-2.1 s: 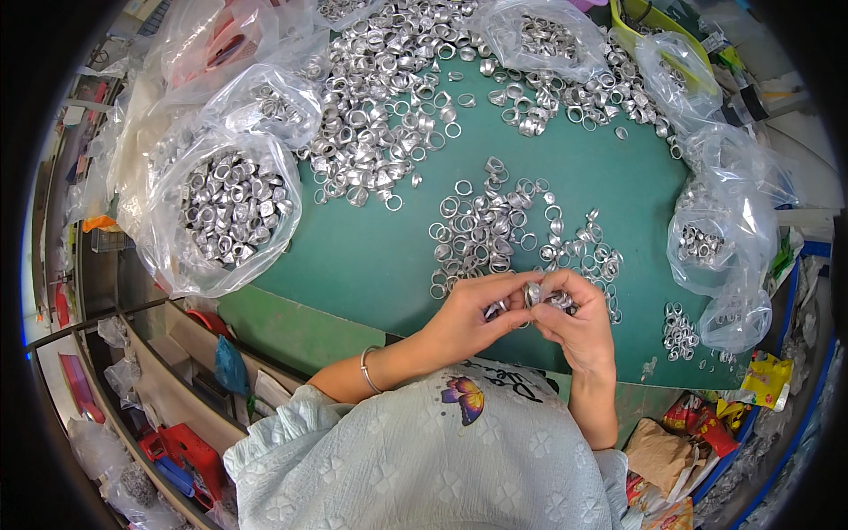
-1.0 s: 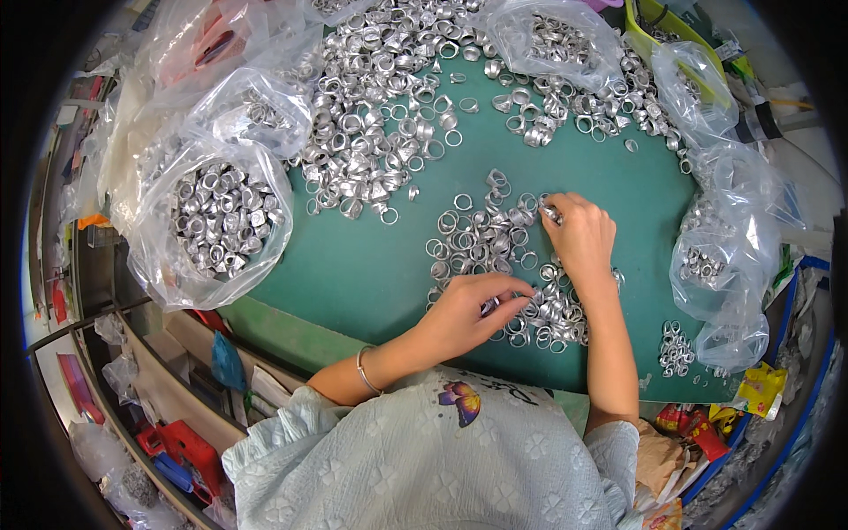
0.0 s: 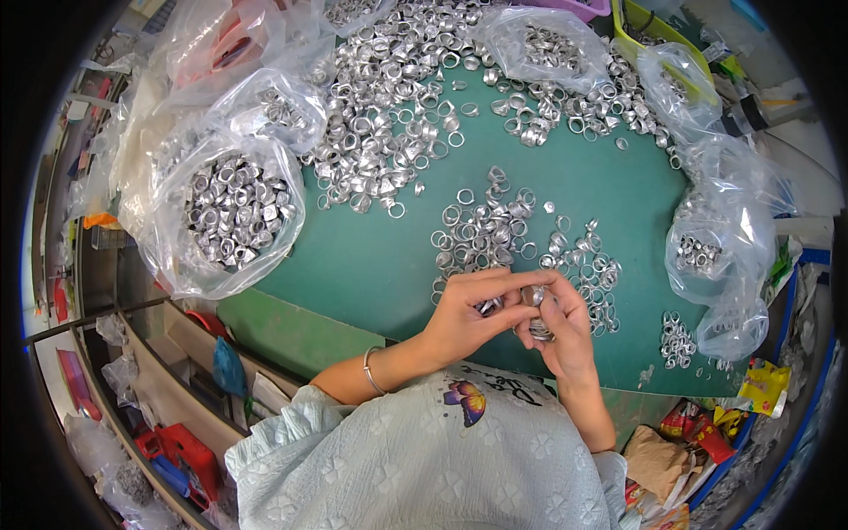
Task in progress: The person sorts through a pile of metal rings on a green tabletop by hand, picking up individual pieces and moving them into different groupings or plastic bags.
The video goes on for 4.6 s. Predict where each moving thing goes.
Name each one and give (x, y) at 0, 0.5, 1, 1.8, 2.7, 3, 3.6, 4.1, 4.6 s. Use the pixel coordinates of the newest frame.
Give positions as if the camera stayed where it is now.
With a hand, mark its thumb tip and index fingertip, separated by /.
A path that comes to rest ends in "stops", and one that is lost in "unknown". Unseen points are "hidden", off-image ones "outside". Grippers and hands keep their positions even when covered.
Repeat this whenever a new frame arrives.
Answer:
handful of silver rings: (541, 326) (539, 328) (581, 285) (592, 188) hidden hidden hidden hidden hidden
small bunch of silver rings: (490, 306) (488, 306) (487, 274) (482, 243) (436, 215) (424, 228) (369, 212) (383, 235) (345, 203)
left hand: (527, 312)/(542, 276) (525, 312)/(542, 276) (517, 277)/(529, 262) (511, 241)/(522, 233) (408, 180)/(448, 160) (398, 199)/(429, 175) (370, 213)/(376, 164) (381, 227)/(389, 192) (340, 194)/(351, 170)
right hand: (541, 298)/(526, 278) (543, 297)/(523, 283) (589, 253)/(572, 261) (605, 161)/(588, 160) (551, 256)/(539, 237) (543, 291)/(538, 269) (538, 307)/(534, 290) (539, 301)/(535, 288) (537, 297)/(534, 285)

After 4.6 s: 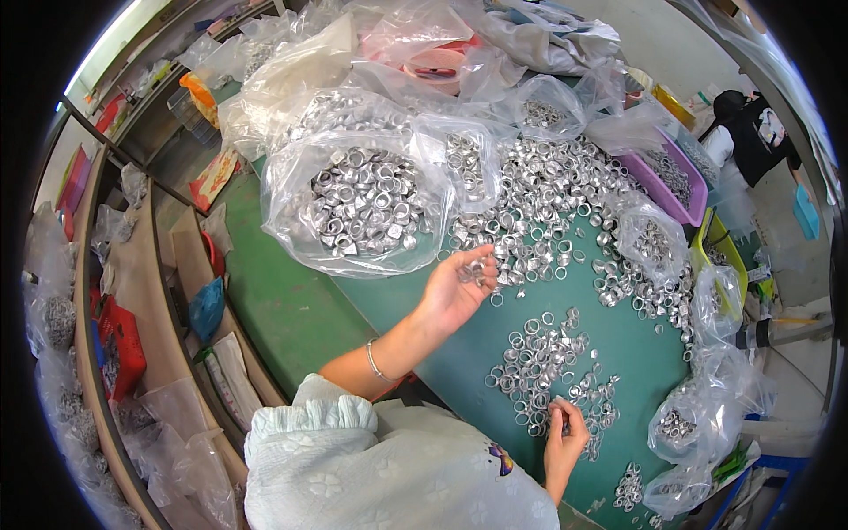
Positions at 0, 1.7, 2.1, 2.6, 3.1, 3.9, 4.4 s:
small bunch of silver rings: (473, 270) hidden hidden (575, 337) (580, 360) (556, 282) (553, 126)
silver ring: hidden hidden hidden (599, 355) (610, 383) (577, 358) (589, 397)
left hand: (477, 262)/(490, 249) (526, 112)/(525, 112) (571, 129)/(568, 129) (590, 355)/(594, 350) (580, 388)/(623, 333) (574, 267)/(582, 267) (559, 121)/(558, 112)
right hand: (557, 411)/(559, 402) (569, 405)/(572, 398) (574, 402)/(576, 398) (595, 366)/(610, 339) (596, 384)/(621, 363) (582, 374)/(581, 358) (591, 403)/(593, 394)

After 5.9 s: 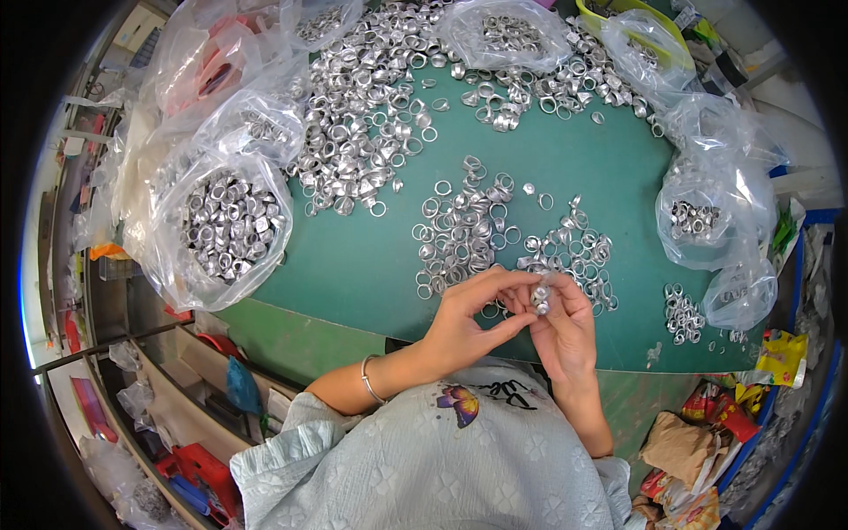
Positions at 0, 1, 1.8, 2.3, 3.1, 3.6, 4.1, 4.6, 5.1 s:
silver ring: (541, 297) (528, 282) (540, 278) hidden hidden hidden hidden hidden hidden
silver ring: hidden hidden hidden hidden (509, 255) (499, 244) (510, 253) (527, 287) (538, 303)
left hand: (524, 320)/(536, 278) (517, 299)/(522, 262) (506, 290)/(516, 267) (506, 270)/(515, 252) (506, 265)/(508, 249) (496, 255)/(499, 238) (508, 265)/(507, 222) (514, 295)/(523, 253) (516, 308)/(522, 286)
right hand: (547, 295)/(543, 278) (540, 295)/(542, 272) (557, 289)/(552, 268) (671, 94)/(672, 90) (633, 127)/(646, 122) (638, 108)/(637, 106) (535, 235)/(526, 223) (529, 302)/(530, 282) (541, 314)/(542, 300)

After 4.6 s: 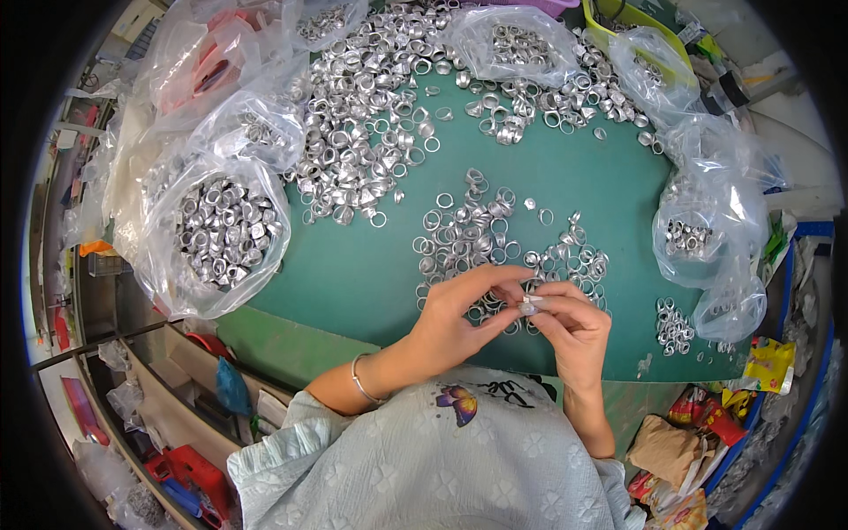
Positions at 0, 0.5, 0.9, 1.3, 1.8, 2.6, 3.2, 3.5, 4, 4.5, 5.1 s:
silver ring: (529, 306) (538, 320) (608, 302) hidden hidden hidden hidden hidden hidden hidden hidden
silver ring: hidden hidden hidden hidden (557, 302) (670, 109) hidden hidden hidden hidden hidden
silver ring: hidden hidden hidden hidden hidden hidden (562, 234) (551, 287) (541, 292) hidden hidden
left hand: (516, 313)/(527, 274) (516, 324)/(524, 304) (523, 293)/(532, 269) (529, 302)/(545, 275) (551, 319)/(568, 286) (535, 291)/(546, 262) (529, 291)/(543, 265) (543, 301)/(554, 269) (538, 310)/(545, 280) (540, 294)/(550, 258) (561, 225)/(585, 214)
right hand: (530, 319)/(531, 301) (540, 330)/(542, 317) (607, 297)/(598, 292) (571, 251)/(578, 249) (565, 295)/(547, 289) (668, 132)/(657, 128) (564, 237)/(569, 232) (557, 282)/(543, 286) (571, 280)/(547, 290) (675, 132)/(661, 124) (576, 245)/(587, 239)

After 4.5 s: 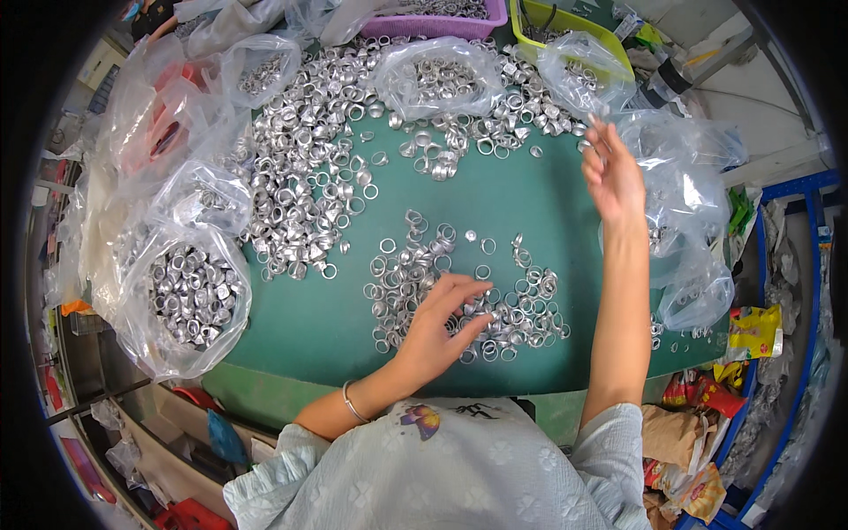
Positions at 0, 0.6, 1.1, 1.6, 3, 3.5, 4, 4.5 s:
small bunch of silver rings: hidden hidden (525, 290) (520, 308) (524, 344) (533, 336) (542, 328) (565, 318)
few silver rings: hidden hidden hidden hidden (510, 300) (459, 288) (479, 320) (466, 321)
left hand: (486, 322)/(490, 287) (504, 249)/(526, 235) (515, 311)/(526, 277) (503, 324)/(517, 292) (500, 305)/(508, 296) (469, 297)/(480, 277) (499, 328)/(508, 312) (489, 324)/(499, 311)
right hand: (606, 136)/(591, 131) (521, 266)/(531, 258) (520, 303)/(523, 293) (513, 323)/(516, 311) (522, 325)/(506, 306) (519, 260)/(530, 255) (496, 340)/(510, 310) (588, 314)/(570, 309)

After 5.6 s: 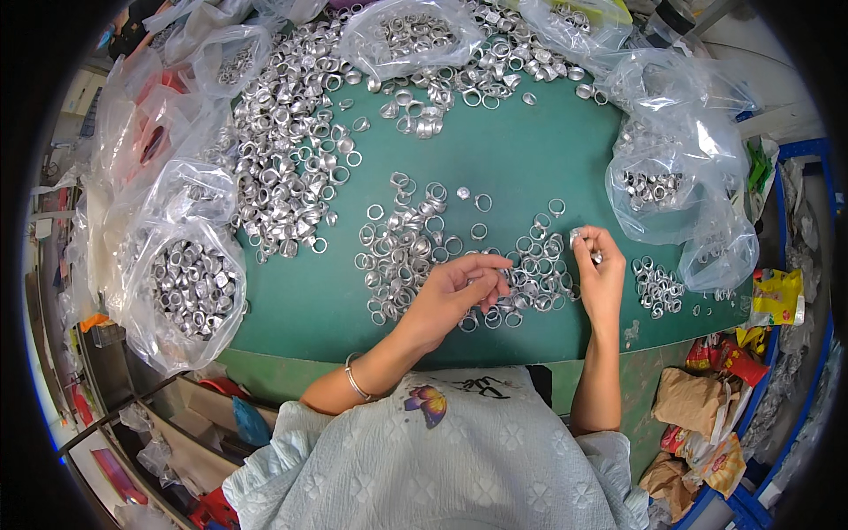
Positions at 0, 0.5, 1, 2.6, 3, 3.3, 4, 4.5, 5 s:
small bunch of silver rings: (595, 256) (590, 276) (575, 270) (569, 278) (564, 290) (559, 291) (589, 264) (558, 306) hidden
few silver rings: hidden hidden (482, 271) (480, 272) (471, 278) (473, 285) (464, 283) (500, 290) (474, 301)
left hand: (496, 285)/(510, 266) (500, 301)/(520, 287) (512, 289)/(519, 255) (509, 284)/(509, 249) (500, 286)/(503, 254) (502, 285)/(513, 265) (491, 274)/(507, 267) (525, 297)/(531, 277) (486, 265)/(505, 285)
right hand: (574, 241)/(574, 235) (552, 259)/(552, 246) (541, 263)/(542, 260) (541, 264)/(535, 262) (529, 280)/(532, 279) (561, 286)/(557, 284) (560, 255)/(566, 237) (531, 298)/(535, 271) (550, 252)/(559, 243)

